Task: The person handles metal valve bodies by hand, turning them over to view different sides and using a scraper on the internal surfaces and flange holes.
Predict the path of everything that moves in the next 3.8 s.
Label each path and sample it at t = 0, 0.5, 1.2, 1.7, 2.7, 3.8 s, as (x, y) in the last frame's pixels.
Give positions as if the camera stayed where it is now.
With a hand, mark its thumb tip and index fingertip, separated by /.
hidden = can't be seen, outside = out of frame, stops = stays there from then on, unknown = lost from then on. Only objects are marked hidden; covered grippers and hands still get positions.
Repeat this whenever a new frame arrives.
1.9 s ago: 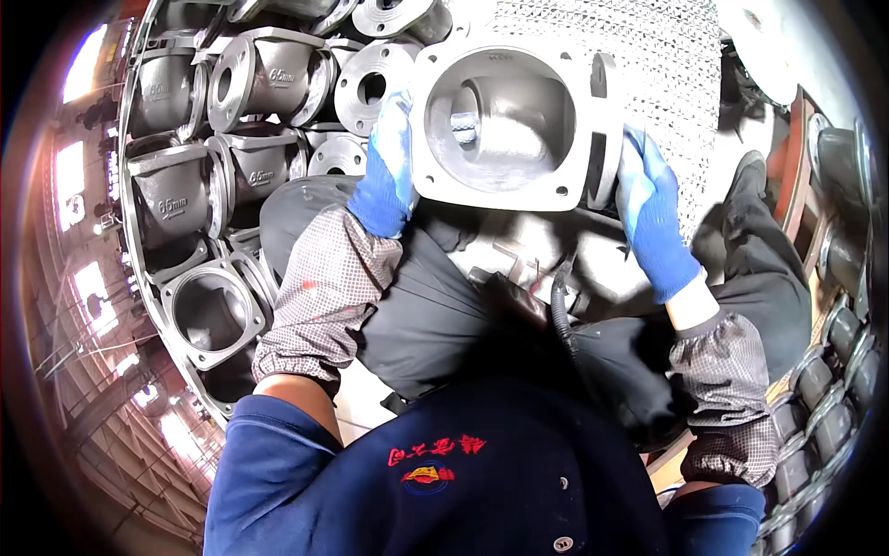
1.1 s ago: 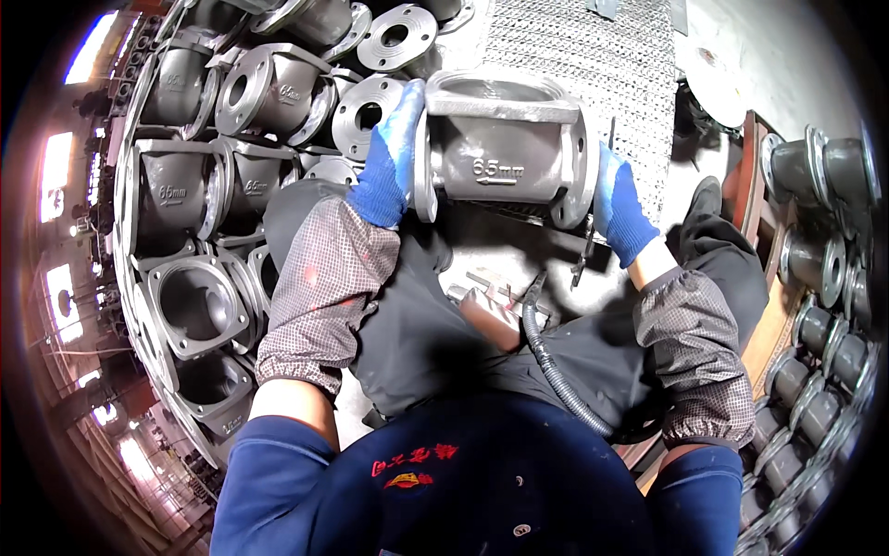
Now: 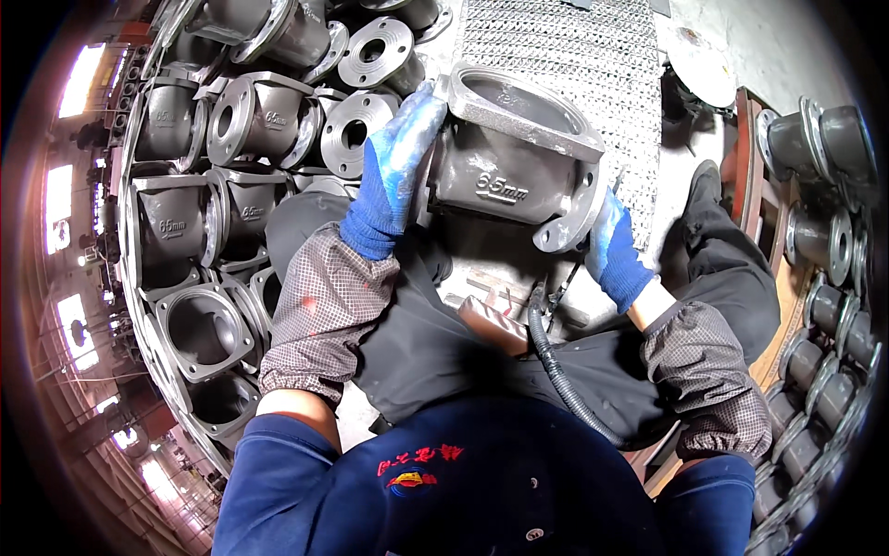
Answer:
grey cast valve body: (511, 160) (529, 161) (537, 171) (529, 168) (500, 153) (511, 129)
thin flat metal scraper: (574, 267) (669, 215) (671, 133) (651, 163) (609, 219) (605, 189)
left hand: (441, 132)/(454, 95) (476, 124)/(455, 86) (496, 138)/(478, 90) (469, 127)/(463, 89) (413, 101)/(432, 98) (426, 74)/(456, 74)
right hand: (580, 217)/(584, 186) (650, 100)/(639, 87) (619, 116)/(614, 115) (700, 128)/(670, 121) (600, 148)/(588, 145) (607, 123)/(590, 108)

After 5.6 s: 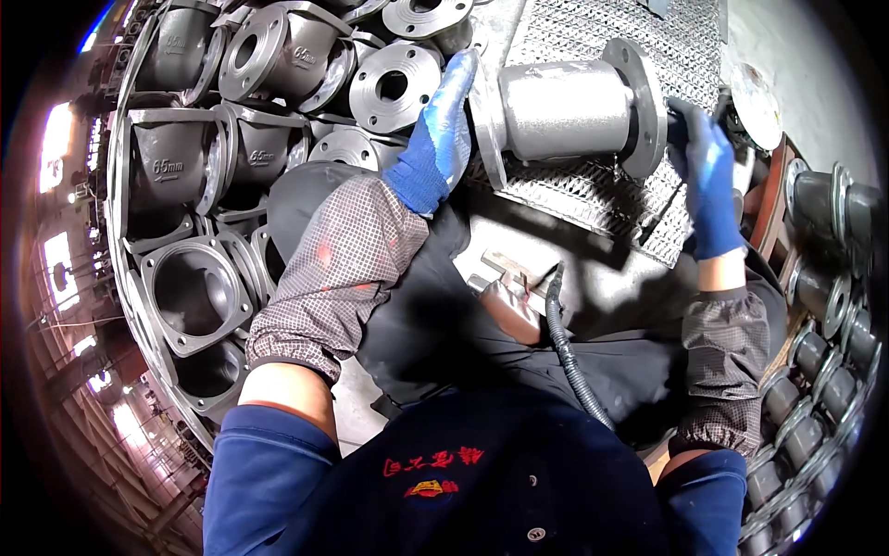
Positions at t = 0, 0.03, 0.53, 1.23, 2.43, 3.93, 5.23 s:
grey cast valve body: (567, 111) (566, 111) (567, 115) (561, 129) stops
thin flat metal scraper: hidden hidden (622, 333) (565, 278) (560, 303) (611, 252) (599, 243)
pencil grinder with ribbed hose: (554, 292) (554, 292) (554, 292) (587, 304) (506, 309) (556, 219) (553, 216)
left hand: (459, 59)/(484, 54) (459, 60)/(483, 55) (478, 65)/(494, 59) (463, 83)/(460, 89) (532, 242)/(547, 182) (535, 202)/(541, 165) (525, 192)/(553, 188)
right hand: (695, 107)/(675, 98) (707, 112)/(685, 104) (630, 341)/(605, 319) (568, 291)/(576, 288) (527, 308)/(491, 370) (556, 227)/(555, 189) (549, 230)/(546, 191)

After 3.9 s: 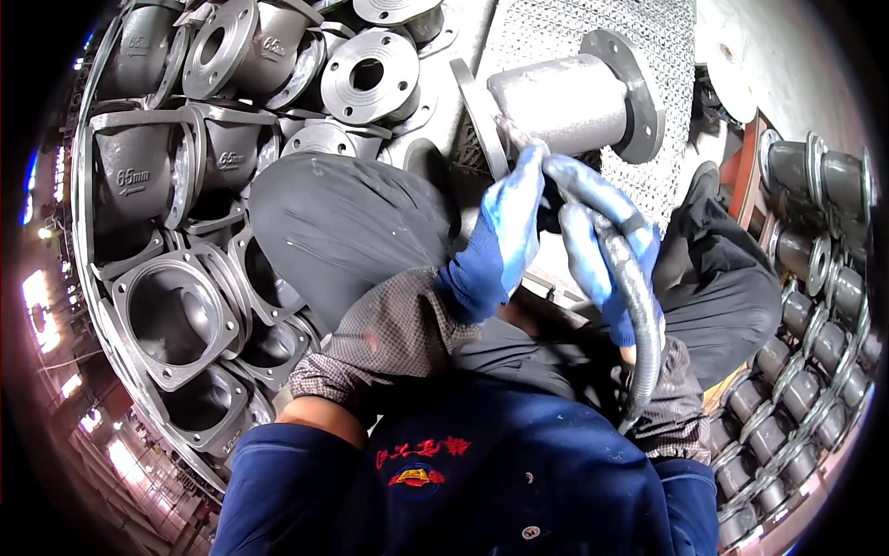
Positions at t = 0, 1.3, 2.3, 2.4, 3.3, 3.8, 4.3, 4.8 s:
thin flat metal scraper: (628, 227) (612, 219) (593, 202) (591, 200) (630, 214) (651, 222) (609, 221) (584, 221)
pencil grinder with ribbed hose: (569, 197) (562, 194) (551, 202) (551, 182) (578, 232) (618, 248) (607, 271) (590, 273)
left hand: (539, 182)/(543, 144) (530, 172)/(553, 167) (516, 170)/(554, 173) (515, 161)/(556, 162) (553, 164)/(609, 186) (623, 188)/(642, 210) (552, 190)/(534, 198) (494, 148)/(501, 124)
right hand: (568, 206)/(569, 167) (560, 210)/(557, 170) (553, 222)/(553, 183) (548, 202)/(547, 161) (583, 269)/(591, 224) (619, 244)/(582, 218) (602, 292)/(611, 288) (585, 236)/(602, 238)

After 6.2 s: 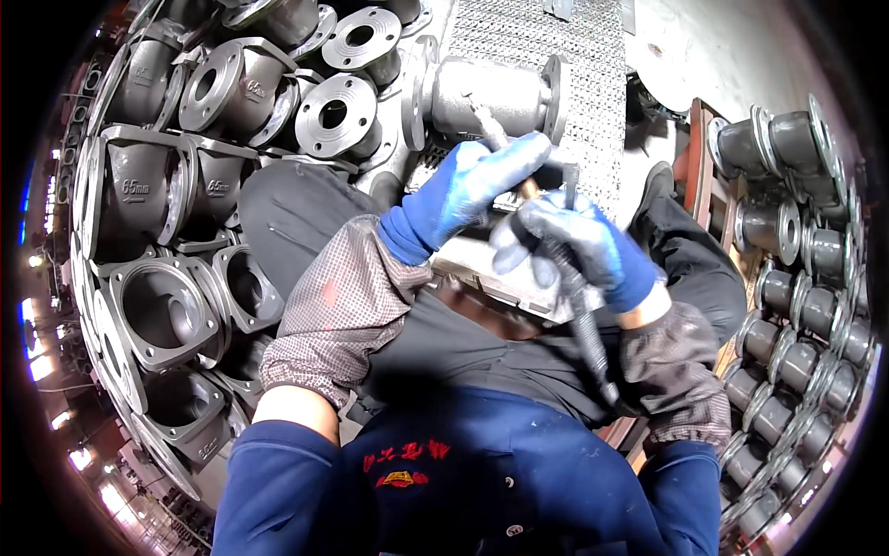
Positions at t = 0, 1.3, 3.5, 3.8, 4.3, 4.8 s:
grey cast valve body: (489, 97) (489, 97) (576, 157) (602, 160) (549, 165) (524, 149)
thin flat metal scraper: (569, 188) (681, 94) (692, 140) (680, 157) (657, 154) (624, 122)
pencil grinder with ribbed hose: (528, 188) (651, 109) (664, 148) (652, 163) (623, 142) (594, 123)
left hand: (529, 149)/(556, 172) (417, 54)/(409, 51) (586, 98)/(566, 59) (602, 232)/(643, 197) (489, 81)/(504, 88) (477, 91)/(472, 74)
right hand: (534, 221)/(508, 228) (651, 128)/(636, 111) (662, 135)/(653, 135) (651, 153)/(640, 153) (633, 139)/(620, 158) (595, 114)/(581, 126)

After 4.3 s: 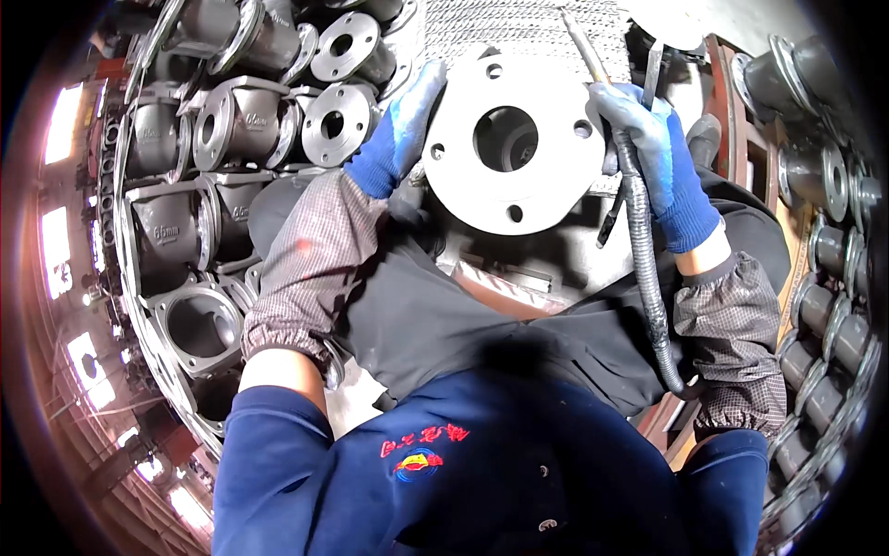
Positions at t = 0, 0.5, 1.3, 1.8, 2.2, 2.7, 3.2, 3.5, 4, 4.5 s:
grey cast valve body: (511, 143) (478, 136) (497, 106) (532, 113) (527, 134) (530, 153) (521, 132) (493, 115) (492, 125) (482, 100)
thin flat metal scraper: (646, 104) (601, 75) (646, 69) (665, 94) (646, 139) (651, 168) (621, 148) (603, 137) (599, 145) (565, 215)
pencil grinder with ribbed hose: (608, 97) (569, 82) (620, 96) (634, 88) (625, 133) (625, 154) (618, 140) (583, 138) (586, 194) (581, 153)
left hand: (447, 67)/(473, 68) (413, 87)/(414, 69) (471, 50)/(471, 34) (433, 80)/(452, 84) (453, 116)/(464, 97) (457, 171)/(448, 141) (449, 129)/(457, 122) (426, 107)/(402, 76) (434, 129)/(426, 90) (408, 82)/(417, 42)
right hand: (611, 93)/(605, 118) (562, 73)/(557, 89) (603, 52)/(589, 57) (624, 85)/(619, 85) (622, 128)/(610, 136) (621, 171)/(613, 160) (611, 129)/(597, 134) (580, 132)/(563, 142) (579, 146)/(566, 154) (571, 103)/(557, 110)

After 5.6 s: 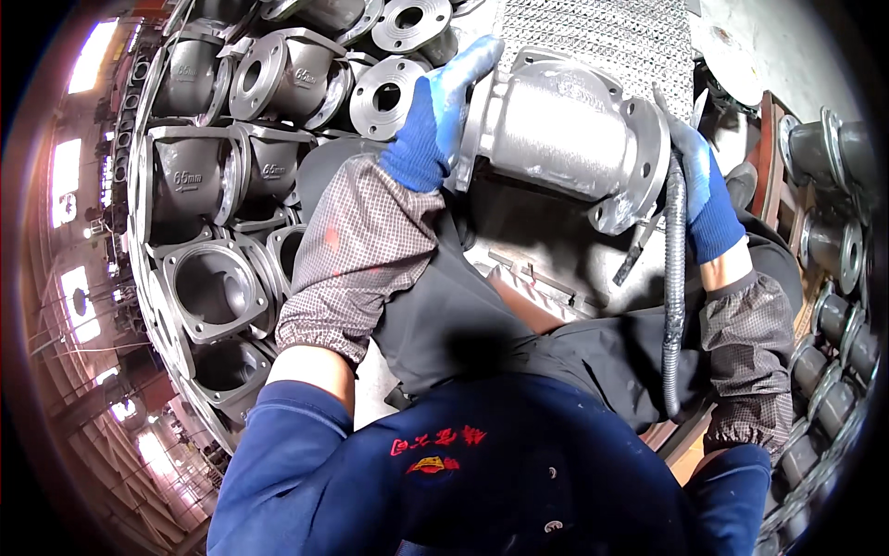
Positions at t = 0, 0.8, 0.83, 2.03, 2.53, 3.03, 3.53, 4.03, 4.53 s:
grey cast valve body: (556, 139) (568, 100) (564, 103) (563, 138) stops
thin flat metal scraper: (639, 243) (676, 119) (674, 119) (665, 231) (662, 218) (656, 226) (659, 208) (650, 213) (639, 229)
pencil grinder with ribbed hose: (672, 146) (660, 125) (657, 125) (632, 212) (633, 203) (631, 208) (634, 196) (625, 194) (625, 199)
left hand: (495, 60)/(501, 43) (481, 24)/(495, 19) (485, 32)/(495, 26) (487, 58)/(510, 79) (494, 56)/(513, 76) (499, 60)/(514, 79) (499, 56)/(518, 72) (475, 56)/(500, 68) (473, 66)/(497, 72)
right hand: (662, 116)/(636, 110) (662, 88)/(637, 93) (663, 87)/(637, 93) (631, 232)/(637, 197) (633, 218)/(640, 187) (632, 224)/(635, 194) (631, 212)/(638, 186) (620, 221)/(630, 187) (615, 225)/(633, 190)

